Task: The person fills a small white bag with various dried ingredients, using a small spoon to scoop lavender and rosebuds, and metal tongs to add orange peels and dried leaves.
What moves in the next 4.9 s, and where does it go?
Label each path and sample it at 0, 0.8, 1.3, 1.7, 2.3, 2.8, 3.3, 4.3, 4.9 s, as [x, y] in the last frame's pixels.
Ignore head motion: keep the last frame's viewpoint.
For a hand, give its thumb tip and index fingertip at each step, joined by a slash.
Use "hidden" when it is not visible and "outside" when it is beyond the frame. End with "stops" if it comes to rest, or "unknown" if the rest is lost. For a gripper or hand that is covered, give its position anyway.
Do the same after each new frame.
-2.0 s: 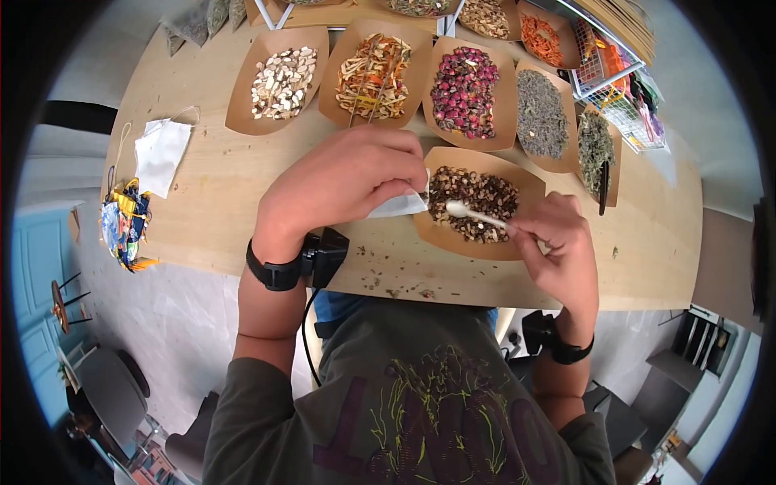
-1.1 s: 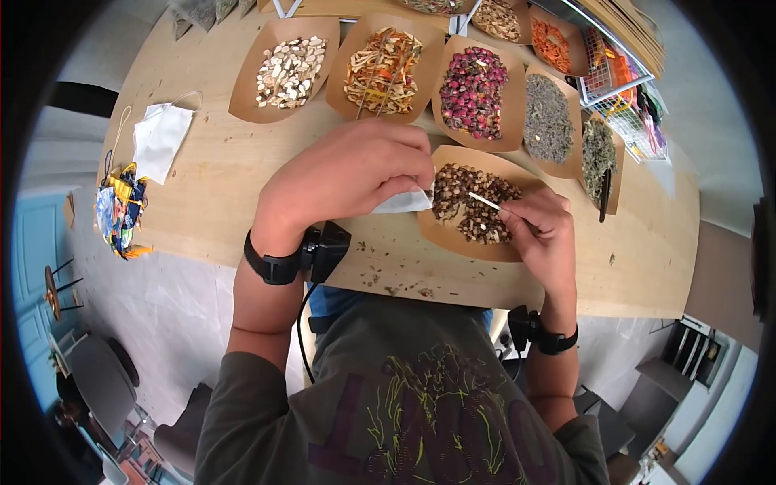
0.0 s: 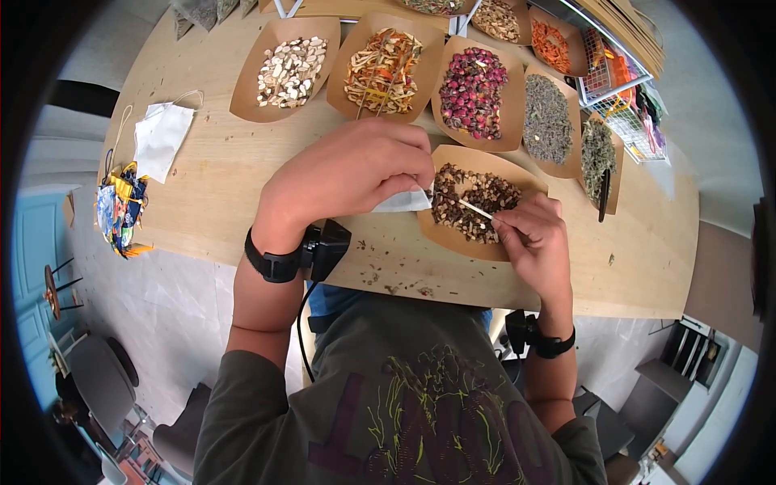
small white spoon: [475, 209] [468, 194] [474, 220] [472, 214] [472, 186] [489, 208] [473, 211] [476, 222] [472, 204]
right hand: [500, 225]/[498, 222] [503, 218]/[498, 206] [500, 234]/[498, 231] [499, 229]/[498, 226] [512, 209]/[507, 192] [522, 224]/[518, 218] [501, 223]/[500, 222] [507, 237]/[503, 235] [500, 219]/[500, 217]

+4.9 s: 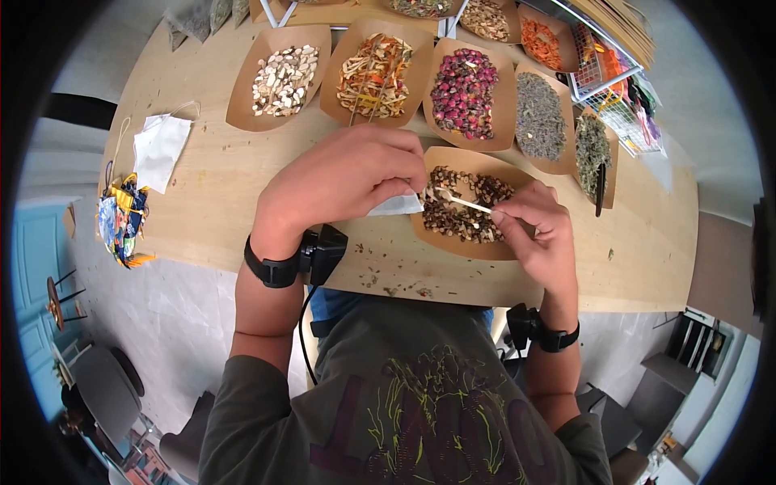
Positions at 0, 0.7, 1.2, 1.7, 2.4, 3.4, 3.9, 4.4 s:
small white spoon: [467, 204] [457, 190] [468, 188] [487, 194] [486, 202] [491, 225] [476, 216] [486, 192]
left hand: [407, 191]/[412, 183] [375, 180]/[380, 170] [389, 176]/[395, 171] [403, 188]/[405, 182] stops
right hand: [495, 218]/[495, 215] [501, 214]/[495, 205] [512, 206]/[508, 199] [521, 212]/[519, 205] [520, 222]/[519, 211] [519, 236]/[516, 232] [508, 224]/[506, 220] [521, 212]/[517, 204]

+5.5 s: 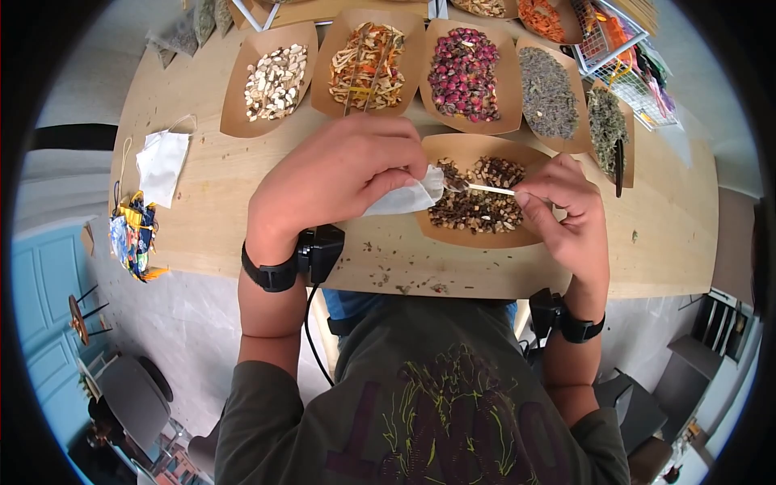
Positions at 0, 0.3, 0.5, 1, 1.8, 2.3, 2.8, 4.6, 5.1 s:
small white spoon: [484, 188] [480, 179] [514, 193] [480, 209] [480, 177] [496, 211] [479, 205] [470, 197] [460, 188]
right hand: [521, 201]/[520, 196] [528, 195]/[524, 188] [552, 204]/[547, 196] [514, 216]/[508, 210] [524, 197]/[519, 190] [534, 215]/[528, 213] [516, 206]/[514, 206] [507, 203]/[503, 198] [512, 197]/[508, 187]

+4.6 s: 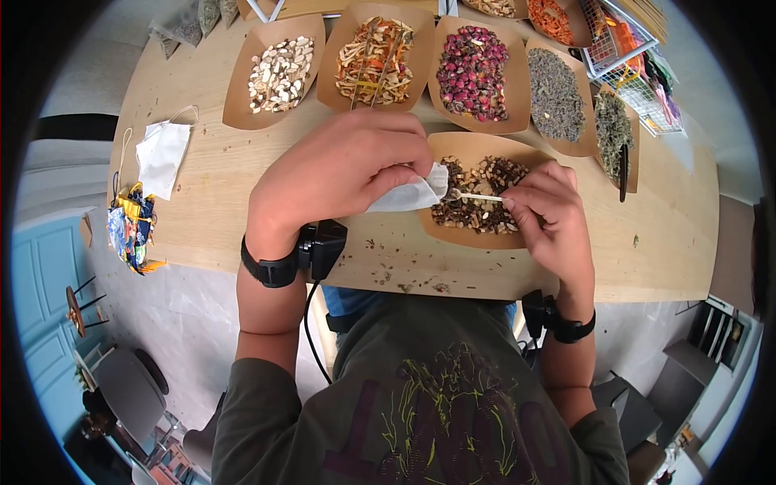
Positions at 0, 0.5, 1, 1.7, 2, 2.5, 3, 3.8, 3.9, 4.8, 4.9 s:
small white spoon: [475, 196] [468, 187] [488, 200] [480, 208] [478, 201] [476, 173] [484, 193] [491, 187] [474, 182] [491, 190] [485, 195]
right hand: [513, 204]/[509, 199] [520, 199]/[516, 188] [533, 209]/[523, 196] [515, 217]/[512, 216] [517, 211]/[512, 207] [524, 194]/[522, 182] [524, 205]/[518, 197] [529, 204]/[526, 197] [523, 201]/[518, 192] [530, 200]/[526, 193] [525, 205]/[519, 198]

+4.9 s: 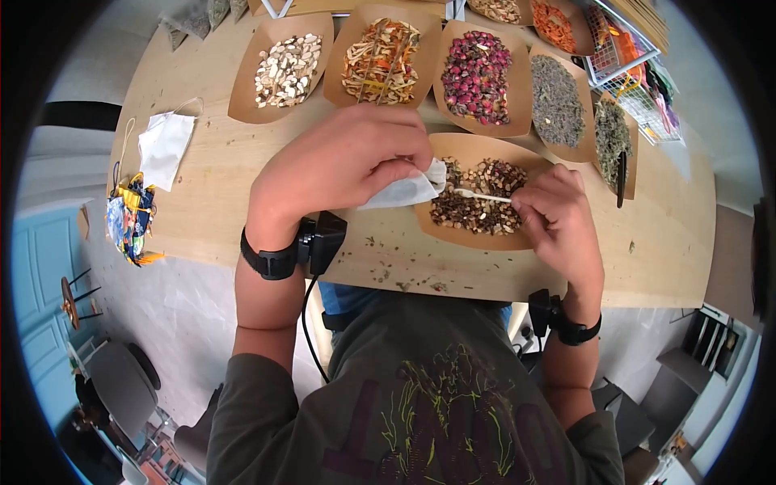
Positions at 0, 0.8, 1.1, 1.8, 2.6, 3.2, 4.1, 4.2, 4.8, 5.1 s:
small white spoon: [485, 196] [484, 188] [483, 170] [492, 198] [485, 193] [493, 201] [478, 186] [470, 177] [467, 195] [497, 183]
right hand: [524, 208]/[518, 200] [520, 200]/[518, 196] [528, 192]/[523, 183] [530, 214]/[524, 205] [521, 207]/[518, 205] [533, 209]/[528, 207] [519, 195]/[516, 192] [515, 192]/[510, 189] [509, 202]/[504, 194] [537, 197]/[532, 192]

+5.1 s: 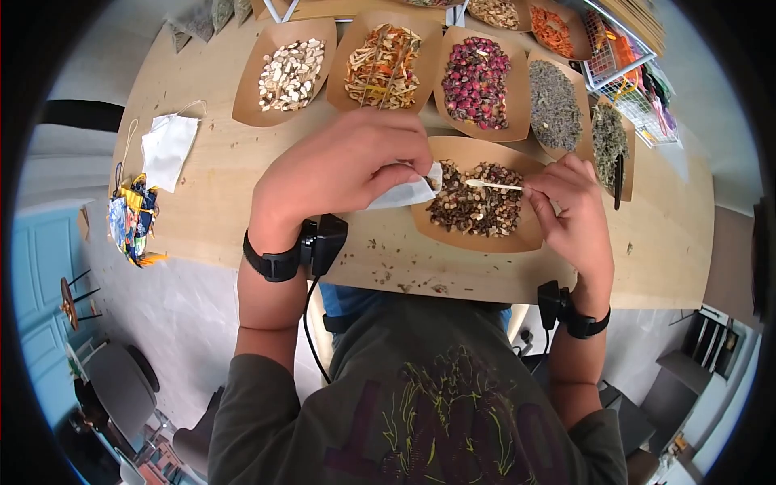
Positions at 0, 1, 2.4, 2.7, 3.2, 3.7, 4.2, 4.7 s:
small white spoon: [496, 186] [474, 207] [467, 213] [480, 194] [460, 192] [486, 216] [468, 213] [462, 210]
right hand: [535, 199]/[530, 195] [511, 211]/[509, 209] [501, 216]/[498, 217] [513, 206]/[510, 200] [509, 197]/[504, 187] [527, 218]/[520, 210] [506, 219]/[501, 218] [492, 214]/[490, 210]

